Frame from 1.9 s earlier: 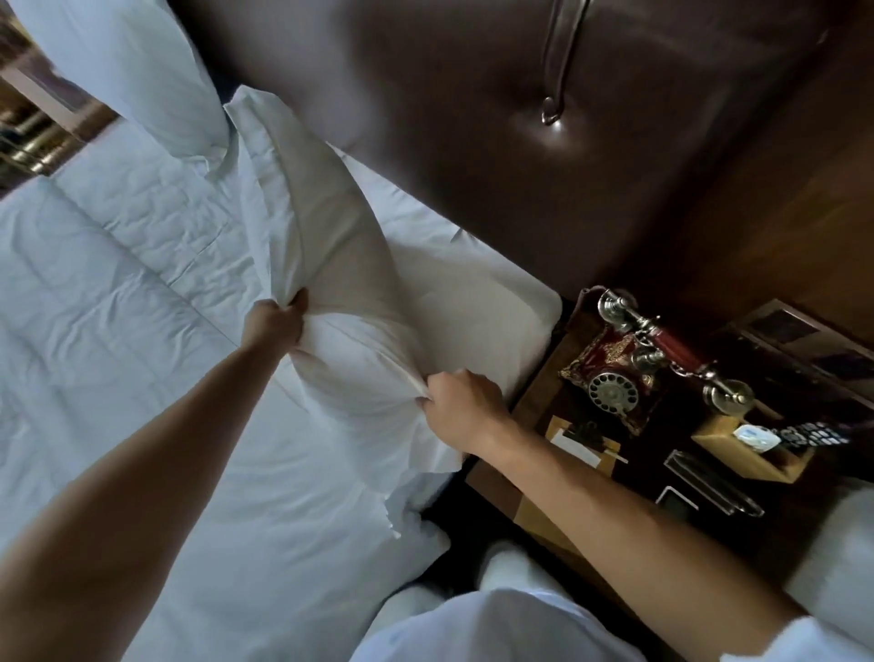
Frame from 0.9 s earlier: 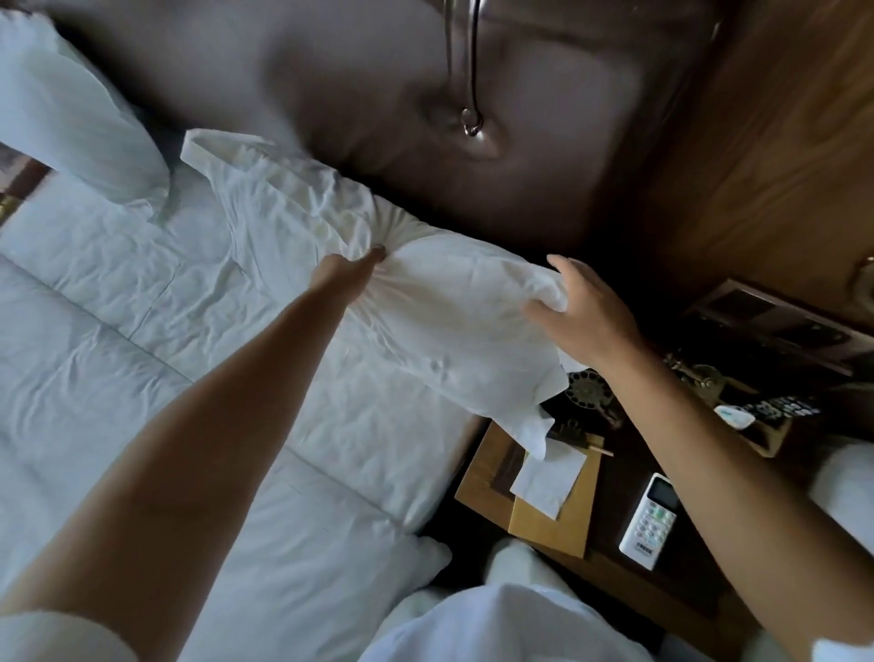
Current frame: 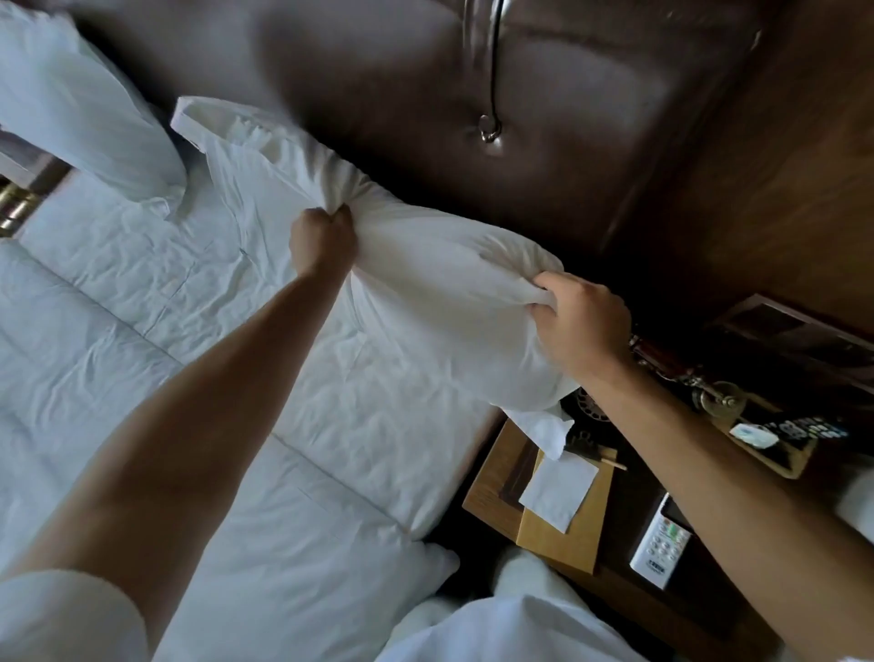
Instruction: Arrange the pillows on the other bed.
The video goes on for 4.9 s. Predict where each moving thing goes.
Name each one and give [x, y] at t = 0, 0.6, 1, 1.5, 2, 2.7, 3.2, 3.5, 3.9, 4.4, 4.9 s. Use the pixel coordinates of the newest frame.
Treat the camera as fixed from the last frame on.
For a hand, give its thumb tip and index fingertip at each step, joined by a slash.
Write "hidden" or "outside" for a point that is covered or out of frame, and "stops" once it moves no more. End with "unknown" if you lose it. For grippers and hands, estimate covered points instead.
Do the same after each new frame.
white pillow: [396, 266] [399, 284] [392, 295] [394, 299] [390, 278] [377, 267] [350, 246] [321, 231] [330, 236] [347, 250] [362, 279]
left hand: [338, 211]/[333, 235] [362, 246]/[340, 270] [345, 269]/[336, 282] [345, 281]/[305, 252] [382, 217]/[344, 246] [335, 199]/[326, 216] [304, 168]/[299, 186] [272, 153]/[266, 170] [290, 180]/[264, 199] [306, 206]/[293, 203] [138, 188]/[108, 122]
right hand: [534, 305]/[534, 287] [520, 336]/[533, 295] [530, 350]/[557, 290] [534, 371]/[576, 318] [493, 362]/[552, 306] [476, 328]/[527, 289] [444, 294]/[490, 258] [403, 279]/[447, 240] [432, 266]/[460, 246] [481, 248]/[491, 213] [312, 207]/[301, 62]

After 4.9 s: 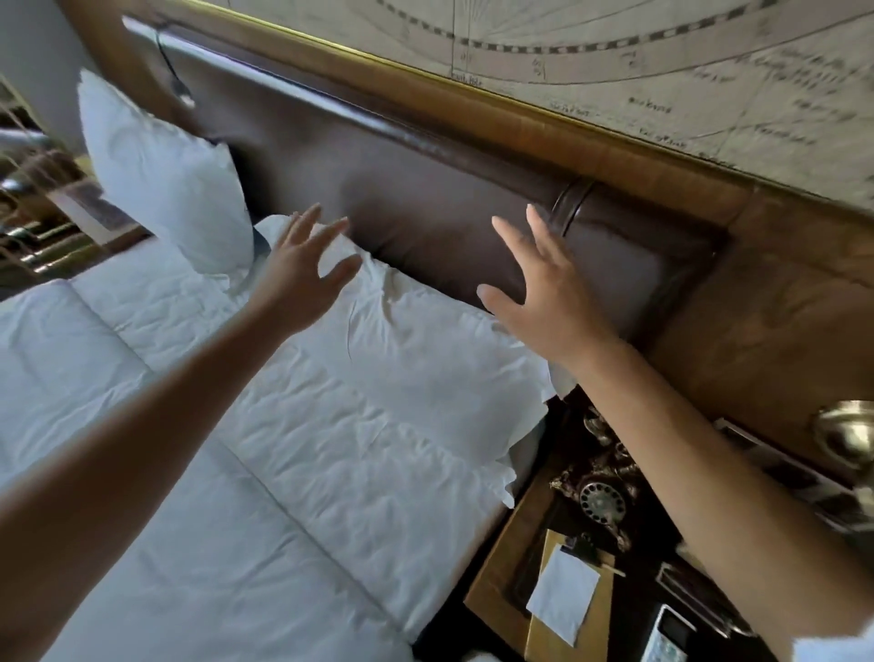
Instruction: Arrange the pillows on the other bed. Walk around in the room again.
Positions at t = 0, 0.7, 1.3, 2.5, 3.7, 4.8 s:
left hand: [355, 257]/[346, 220] outside unknown
right hand: [484, 285]/[498, 217] [327, 338]/outside unknown

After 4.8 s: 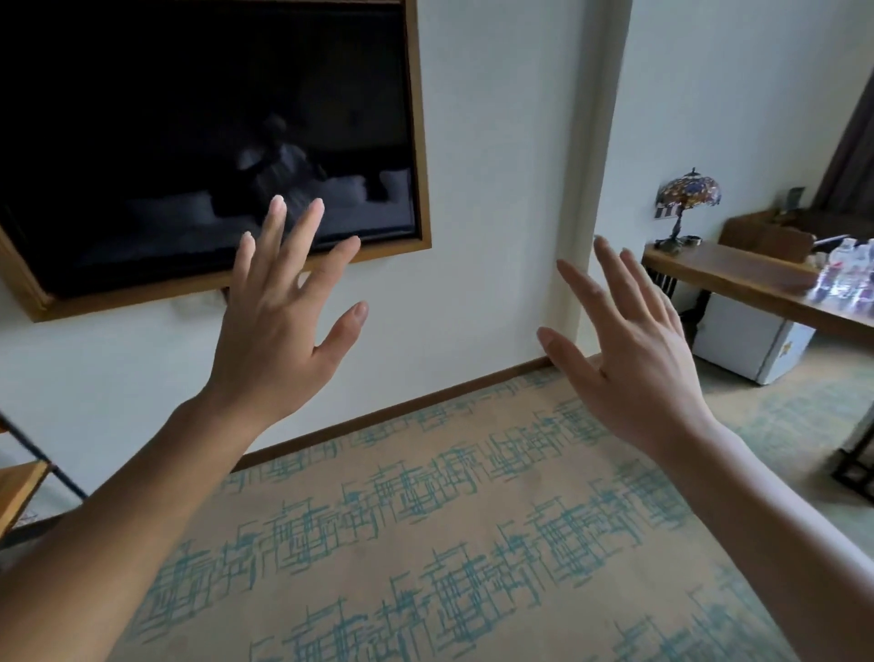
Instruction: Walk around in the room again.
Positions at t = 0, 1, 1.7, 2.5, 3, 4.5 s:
left hand: [357, 299]/[348, 241] [612, 196]/[618, 174] [794, 182]/[805, 159] outside outside outside
right hand: [549, 329]/[567, 258] [682, 211]/[708, 182] outside outside outside outside

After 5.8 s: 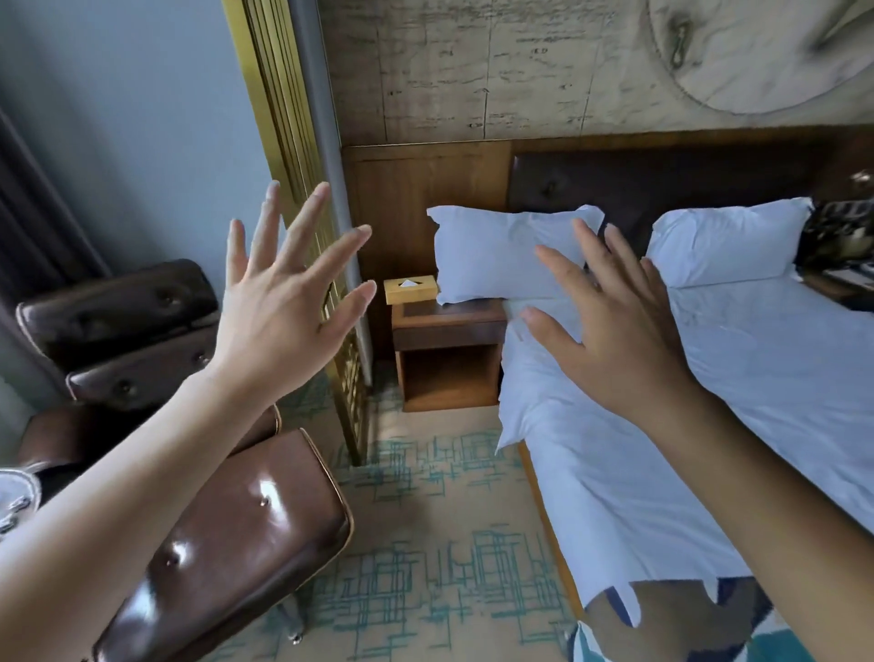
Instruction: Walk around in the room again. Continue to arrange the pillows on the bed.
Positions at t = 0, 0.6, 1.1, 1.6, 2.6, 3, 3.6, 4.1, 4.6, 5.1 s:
white pillow: [505, 254] [505, 254] [505, 254] [505, 254] [505, 254] [505, 254] [521, 239] [524, 243] [521, 253] [544, 245]
left hand: [369, 286]/[361, 231] [441, 185]/[436, 154] [427, 162]/[423, 140] [436, 152]/[433, 134] [462, 138]/[459, 126] [456, 165]/[453, 157] [469, 211]/[464, 211] [470, 221]/[467, 219] [472, 227]/[461, 222] [487, 227]/[478, 233]
right hand: [535, 307]/[544, 250] [537, 200]/[546, 172] [495, 168]/[505, 146] [494, 159]/[503, 143] [511, 136]/[519, 125] [502, 165]/[511, 158] [500, 219]/[505, 222] [524, 218]/[538, 220] [530, 227]/[545, 237] [551, 214]/[555, 223]

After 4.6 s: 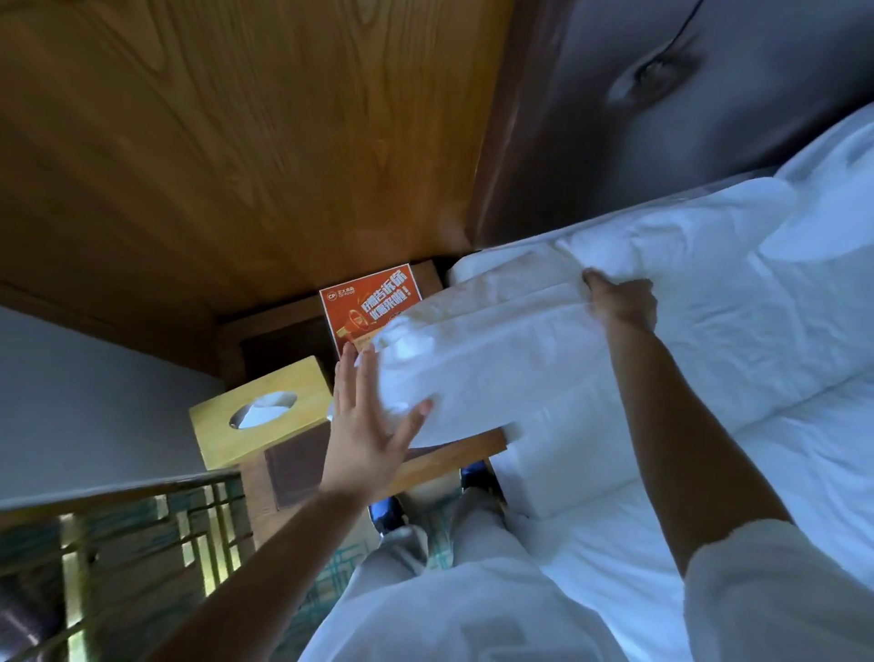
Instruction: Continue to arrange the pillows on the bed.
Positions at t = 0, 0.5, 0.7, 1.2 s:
white pillow: [546, 321] [598, 281] [633, 246] [694, 217]
left hand: [425, 400]/[375, 343] [474, 360]/[434, 336] [535, 301]/[499, 289] [584, 236]/[560, 243]
right hand: [587, 270]/[623, 292] [651, 212]/[651, 231] [698, 184]/[697, 201] [759, 155]/[758, 177]

